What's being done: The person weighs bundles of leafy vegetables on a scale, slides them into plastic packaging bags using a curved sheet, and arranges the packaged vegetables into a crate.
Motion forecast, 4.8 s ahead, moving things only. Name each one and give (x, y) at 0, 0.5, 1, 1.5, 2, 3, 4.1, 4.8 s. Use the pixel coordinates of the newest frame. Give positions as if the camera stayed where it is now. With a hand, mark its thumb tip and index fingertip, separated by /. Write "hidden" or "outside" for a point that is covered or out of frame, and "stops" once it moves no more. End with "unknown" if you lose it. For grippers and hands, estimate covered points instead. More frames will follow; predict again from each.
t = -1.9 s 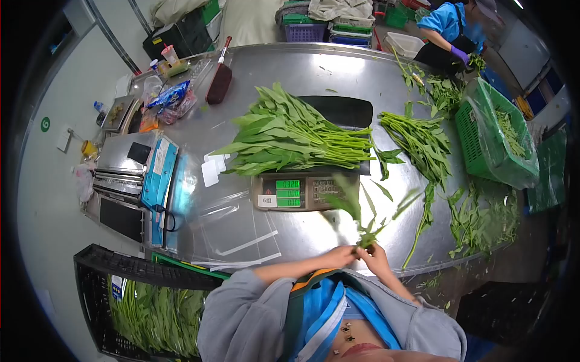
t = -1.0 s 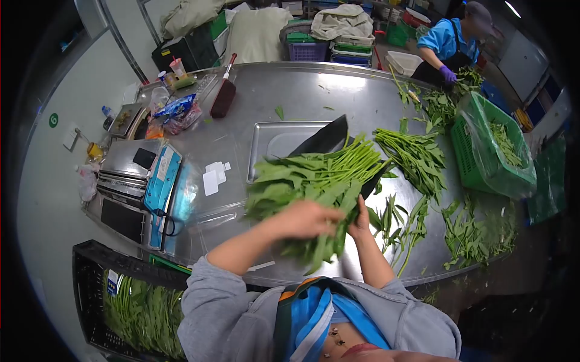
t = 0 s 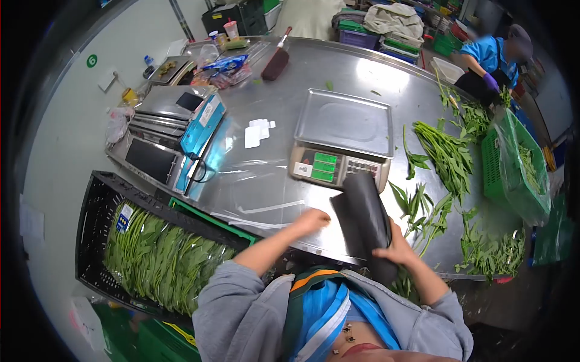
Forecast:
curved black sheet: (364, 220) (349, 236) (298, 242) (281, 215) (256, 212) (264, 204) (371, 64) (332, 132)
bundle of leafy greens: (399, 285) (369, 284) (340, 280) (313, 276) (285, 235) (251, 170) (270, 184) (254, 213)
clear plastic bag with blue label: (258, 176) (259, 173) (250, 189) (261, 190) (277, 201) (264, 200) (275, 188) (250, 205)
left hand: (327, 225)/(329, 218) (265, 189)/(265, 187) (298, 209)/(301, 206) (274, 225)/(287, 224) (265, 254)/(269, 243) (190, 175)/(203, 187) (197, 172)/(220, 169) (132, 172)/(151, 159)
right hand: (375, 255)/(390, 216) (347, 266)/(372, 237) (311, 271)/(308, 246) (281, 240)/(291, 209) (311, 241)/(314, 236) (254, 188)/(254, 176) (459, 144)/(459, 144) (300, 232)/(289, 214)

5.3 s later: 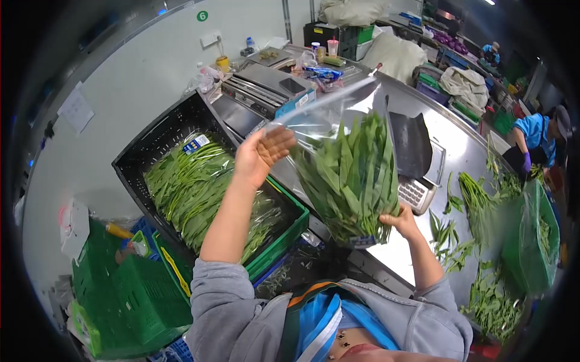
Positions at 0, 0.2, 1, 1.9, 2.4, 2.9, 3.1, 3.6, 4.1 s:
bundle of leafy greens: (349, 181) (350, 162) (340, 215) (339, 214) (349, 209) (348, 210) (323, 193) (171, 153) (174, 153)
clear plastic bag with blue label: (346, 172) (345, 152) (340, 221) (340, 219) (349, 210) (348, 210) (323, 193) (171, 153) (174, 153)
left hand: (260, 128)/(282, 127) (249, 139)/(274, 139) (310, 274)/(314, 276) (309, 257)/(315, 251) (321, 224)/(319, 213) (337, 202)/(325, 196) (309, 222)/(309, 207) (215, 188)/(210, 181) (163, 152)/(160, 150)
right hand: (379, 219)/(380, 204) (381, 190)/(385, 182) (316, 279)/(318, 275) (362, 264)/(359, 258) (366, 237)/(373, 226) (364, 214)/(358, 214) (350, 228)/(338, 207) (189, 149)/(172, 146) (182, 146)/(185, 136)

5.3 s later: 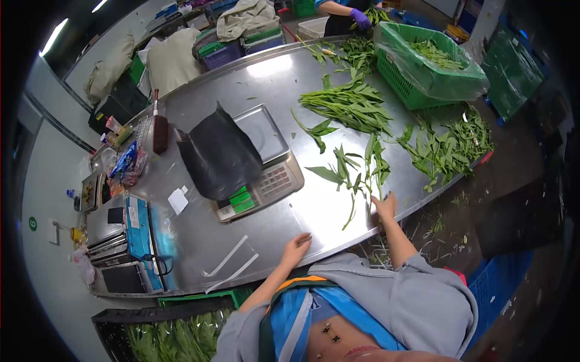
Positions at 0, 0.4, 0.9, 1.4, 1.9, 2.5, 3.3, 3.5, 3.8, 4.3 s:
bundle of leafy greens: (349, 106) (349, 106) (349, 106) (343, 99) (350, 96) (331, 171) (336, 190) (338, 185) (332, 193) (331, 180)
small bunch of loose leafy stems: (343, 174) (339, 175) (330, 181) (331, 178) (331, 174) hidden hidden hidden hidden hidden
long leafy stem: (376, 167) (354, 162) hidden hidden hidden hidden hidden hidden hidden hidden
left hand: (309, 242)/(308, 235) (348, 198)/(347, 205) (328, 212)/(326, 216) (326, 210)/(325, 213) (324, 205)/(322, 214) (319, 198)/(336, 202) (327, 224)/(334, 224) (346, 222)/(345, 212) (340, 236)/(342, 231) (339, 230)/(345, 228)
right hand: (373, 199)/(391, 191) (347, 217)/(344, 211) (302, 130)/(300, 123) (322, 106)/(313, 83) (335, 86)/(328, 74) (357, 211)/(358, 185) (351, 221)/(339, 223) (341, 213)/(340, 207) (344, 227)/(339, 224) (341, 220)/(326, 215)

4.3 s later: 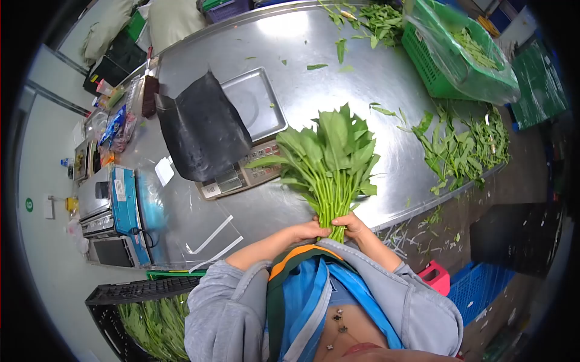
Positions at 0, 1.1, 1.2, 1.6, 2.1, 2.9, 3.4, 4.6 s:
curved black sheet: (203, 129) (257, 85) (261, 88) stops
bundle of leafy greens: (331, 170) (218, 119) (221, 120) (214, 120) (208, 121) (216, 114) stops
left hand: (331, 232)/(338, 226) (219, 165)/(219, 162) (220, 171)/(222, 165) (208, 166)/(202, 160) (208, 167)/(207, 163) (243, 113)/(234, 89) (254, 128)/(250, 110) (247, 105)/(244, 87)
right hand: (334, 222)/(319, 210) (255, 118)/(260, 92) (258, 123)/(260, 103) (254, 117)/(246, 107) (249, 107)/(245, 97) (258, 98)/(261, 92) (404, 67)/(396, 63) (353, 180)/(360, 164)

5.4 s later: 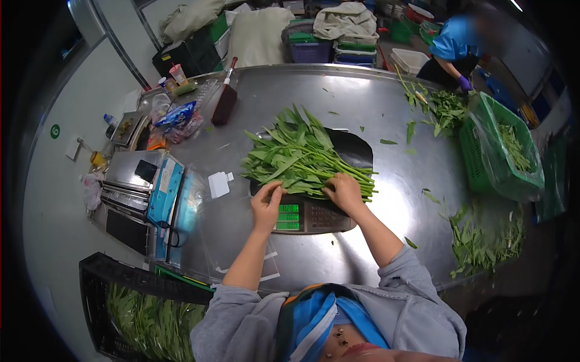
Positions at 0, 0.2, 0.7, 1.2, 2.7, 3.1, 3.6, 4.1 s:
left hand: (280, 188)/(280, 184) (289, 175)/(289, 168) (320, 187)/(324, 170) (319, 217)/(320, 204) (259, 347)/(260, 342) outside/(214, 360) outside/(184, 361) (144, 346)/(128, 339)
right hand: (327, 188)/(330, 184) (333, 188)/(335, 184) (365, 203)/(361, 203) (424, 227)/(435, 215) (255, 324)/(265, 330) (198, 350)/(195, 347) (128, 328)/(114, 322) (94, 302)/(92, 298)

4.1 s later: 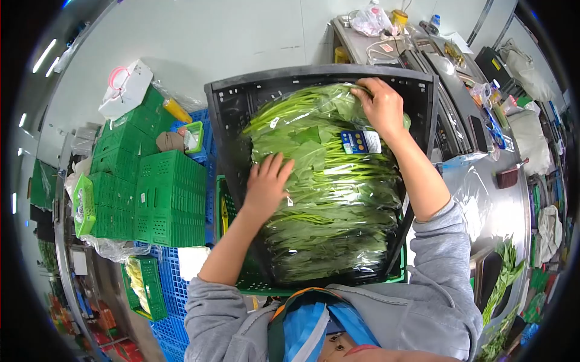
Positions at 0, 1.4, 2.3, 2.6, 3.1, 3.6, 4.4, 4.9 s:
packaged bag of greens: (326, 147) (319, 132) (326, 133) (326, 133) (326, 133) (326, 133) hidden hidden
packaged bag of greens: (331, 186) (311, 161) (324, 156) stops
packaged bag of greens: hidden (332, 182) (315, 169) (318, 172) (324, 173) stops
packaged bag of greens: hidden hidden (323, 201) (320, 195) (333, 193) (322, 195) stops
packaged bag of greens: hidden hidden hidden hidden (321, 230) (324, 229) (330, 216) (319, 213)
left hand: (288, 190)/(290, 161) (296, 190)/(291, 179) (299, 233)/(297, 215) (298, 208)/(296, 197) (298, 194)/(290, 187) (306, 258)/(310, 249) (302, 215)/(293, 211) (310, 274)/(315, 269)
right hand: (356, 91)/(362, 86) (340, 142)/(346, 134) (351, 168)/(353, 165) (351, 174)/(351, 169) (340, 240)/(340, 220) (339, 200)/(339, 194) (334, 257)/(332, 244) (332, 220)/(334, 214)

